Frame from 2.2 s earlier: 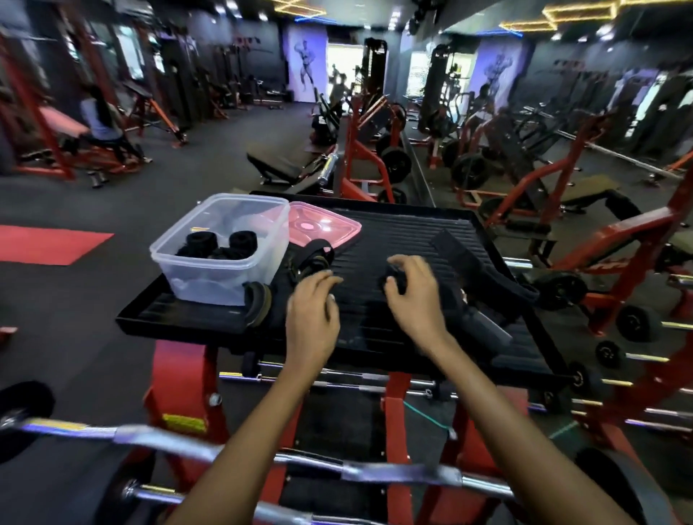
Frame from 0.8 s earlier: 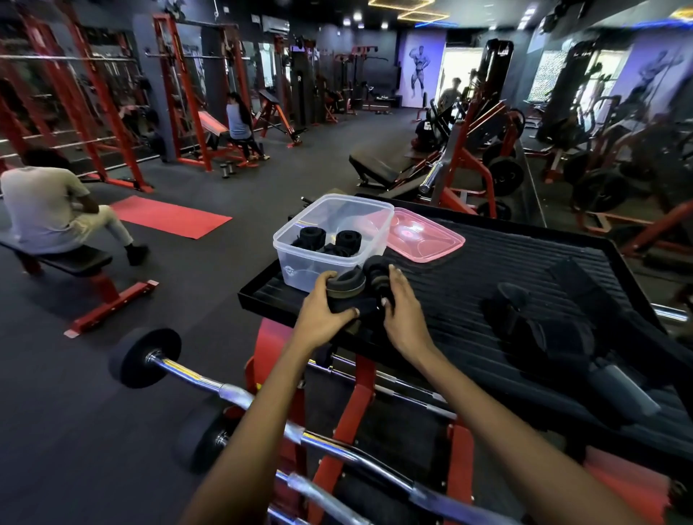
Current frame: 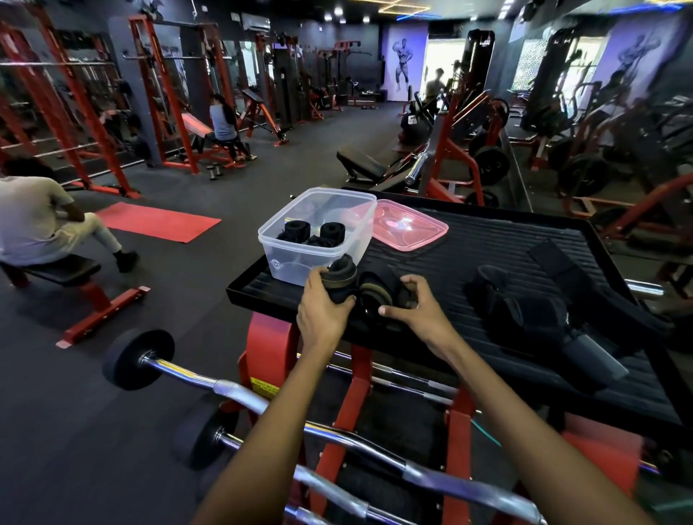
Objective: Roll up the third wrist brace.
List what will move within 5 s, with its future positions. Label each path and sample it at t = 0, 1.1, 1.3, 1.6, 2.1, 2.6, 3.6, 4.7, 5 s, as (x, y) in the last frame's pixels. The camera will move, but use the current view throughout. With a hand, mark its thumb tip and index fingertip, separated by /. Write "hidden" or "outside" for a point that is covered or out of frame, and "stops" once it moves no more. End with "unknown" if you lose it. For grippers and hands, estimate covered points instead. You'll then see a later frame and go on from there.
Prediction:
black wrist brace with olive trim: (339, 278) (324, 282) (325, 281) (326, 282) (319, 285) stops
black wrist brace with olive trim: (381, 294) (358, 303) (365, 299) (372, 301) (360, 298) stops
black wrist brace with logo strap: (520, 308) (520, 308) (520, 308) (520, 308) (520, 308) (520, 308) (477, 305) (467, 282) (471, 281)
left hand: (353, 296)/(328, 273) (329, 288)/(314, 276) (328, 285)/(313, 275) (327, 288)/(300, 274) (316, 290)/(290, 281) (386, 286)/(388, 270) (442, 291)/(442, 287) (433, 278)/(426, 267) (438, 274)/(443, 270)
right hand: (381, 318)/(397, 286) (355, 330)/(362, 282) (359, 320)/(369, 280) (364, 296)/(378, 282) (352, 304)/(371, 276) (409, 290)/(424, 271) (487, 329)/(496, 311) (508, 301)/(518, 291) (528, 287)/(521, 273)

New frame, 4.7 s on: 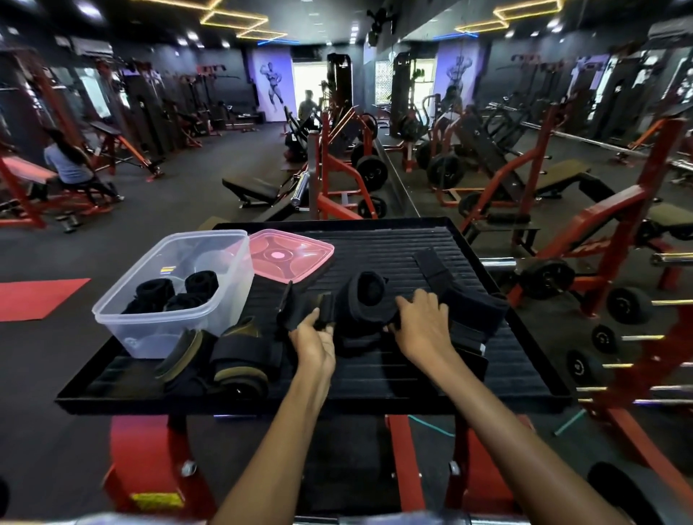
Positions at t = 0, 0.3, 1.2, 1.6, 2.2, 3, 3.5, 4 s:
black wrist brace with logo strap: (355, 306) (358, 306) (346, 289) (339, 296) (349, 303) (349, 278) (367, 305) (378, 316)
left hand: (321, 311)/(313, 300) (325, 306)/(328, 301) (313, 267)/(326, 289) (316, 270)/(316, 274) (294, 288)/(303, 290) (309, 274)/(316, 274) (332, 286)/(341, 283) (375, 312)/(342, 275)
right hand: (393, 319)/(401, 306) (407, 302)/(399, 288) (395, 300)/(369, 277) (397, 276)/(407, 255) (387, 263)/(413, 259) (361, 243)/(362, 258) (362, 276)/(366, 282) (353, 280)/(352, 285)

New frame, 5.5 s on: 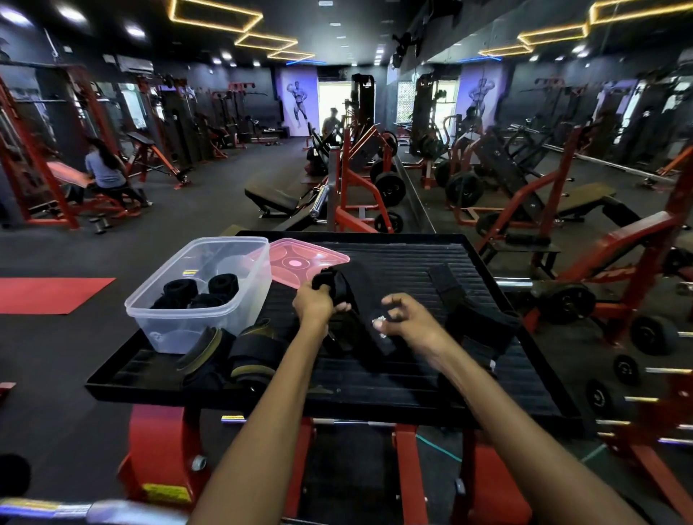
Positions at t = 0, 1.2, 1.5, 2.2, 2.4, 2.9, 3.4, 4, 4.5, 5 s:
black wrist brace with logo strap: (349, 312) (348, 319) (339, 312) (347, 303) (344, 310) (353, 316) (371, 317) (354, 322) (349, 334) (347, 335)
left hand: (322, 290)/(327, 286) (323, 288)/(329, 289) (320, 297)/(320, 311) (330, 294)/(329, 293) (331, 281)/(340, 290) (352, 314)/(350, 299) (348, 311)/(356, 307) (354, 323)/(339, 302) (352, 342)/(343, 317) (351, 337)/(339, 303)
right hand: (377, 330)/(382, 310) (357, 335)/(355, 339) (355, 318)/(351, 324) (364, 283)/(349, 287) (355, 292)/(347, 298) (386, 303)/(367, 306) (418, 283)/(394, 291) (361, 324)/(377, 303) (359, 330)/(365, 311) (376, 312)/(373, 313)

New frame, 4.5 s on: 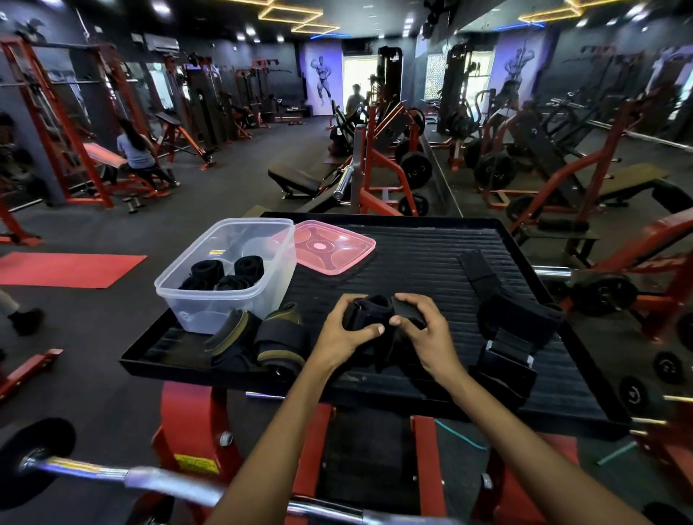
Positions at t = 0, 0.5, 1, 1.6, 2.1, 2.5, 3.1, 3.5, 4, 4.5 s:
black wrist brace with logo strap: (377, 322) (376, 323) (378, 327) (386, 337) (385, 331) (373, 328) (379, 337) (381, 332) (386, 318) (375, 329)
left hand: (381, 331)/(371, 304) (380, 325)/(367, 289) (377, 335)/(373, 304) (385, 356)/(387, 313) (380, 356)/(367, 297) (358, 302)/(373, 302) (367, 323)/(367, 303) (374, 313)/(373, 301) (392, 312)/(373, 289) (385, 355)/(370, 310)
right hand: (388, 319)/(394, 299) (407, 300)/(403, 302) (389, 313)/(397, 304) (394, 320)/(387, 310) (383, 326)/(391, 306) (384, 324)/(384, 300) (402, 319)/(384, 310) (398, 320)/(386, 309) (407, 313)/(392, 301) (395, 336)/(388, 309)

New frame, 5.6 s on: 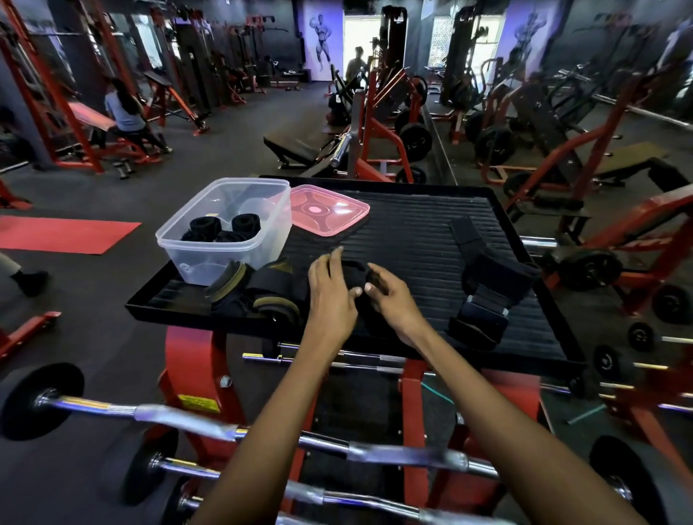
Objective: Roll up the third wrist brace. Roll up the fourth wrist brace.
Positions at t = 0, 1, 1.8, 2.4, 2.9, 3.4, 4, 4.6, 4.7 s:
black wrist brace with logo strap: (493, 286) (493, 286) (461, 280) (458, 283) (452, 275) (439, 276) (454, 274) (486, 272) (481, 261)
left hand: (353, 283)/(339, 252) (362, 286)/(331, 250) (421, 251)/(405, 237) (445, 254)/(441, 257) (427, 274)/(420, 256) (432, 234)/(438, 243) (452, 260)/(452, 251) (464, 278)/(473, 271) (466, 269)/(475, 263)
right hand: (367, 288)/(365, 265) (382, 284)/(378, 255) (468, 263)/(466, 246) (455, 329)/(467, 305) (480, 260)/(483, 255) (455, 238)/(463, 255) (422, 231)/(431, 224) (504, 223)/(484, 228) (491, 212)/(474, 216)

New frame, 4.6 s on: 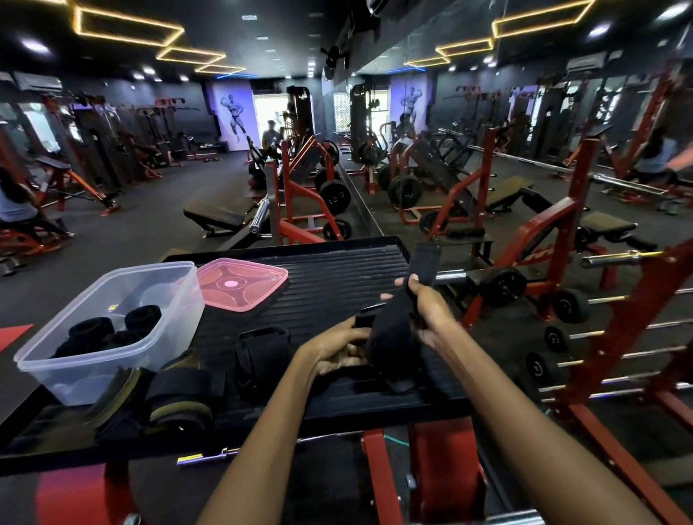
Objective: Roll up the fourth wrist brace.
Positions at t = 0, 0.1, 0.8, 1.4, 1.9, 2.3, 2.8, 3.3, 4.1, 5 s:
black wrist brace with logo strap: (395, 325) (388, 316) (386, 321) (398, 327) (411, 347) (413, 354) (405, 357) (339, 304) (345, 315) (357, 325)
left hand: (378, 333)/(385, 325) (378, 324)/(385, 317) (350, 322)/(376, 289) (374, 297)/(388, 295) (386, 312)/(396, 299) (394, 327)/(387, 293) (376, 343)/(356, 286) (315, 306)/(316, 290) (311, 301)/(315, 301) (351, 273)/(346, 287)
right hand: (402, 275)/(385, 283) (388, 267)/(374, 273) (392, 288)/(383, 293) (407, 286)/(397, 282) (409, 322)/(406, 324) (411, 322)/(406, 327) (383, 305)/(381, 303) (414, 271)/(412, 263) (364, 325)/(370, 317) (372, 285)/(356, 291)

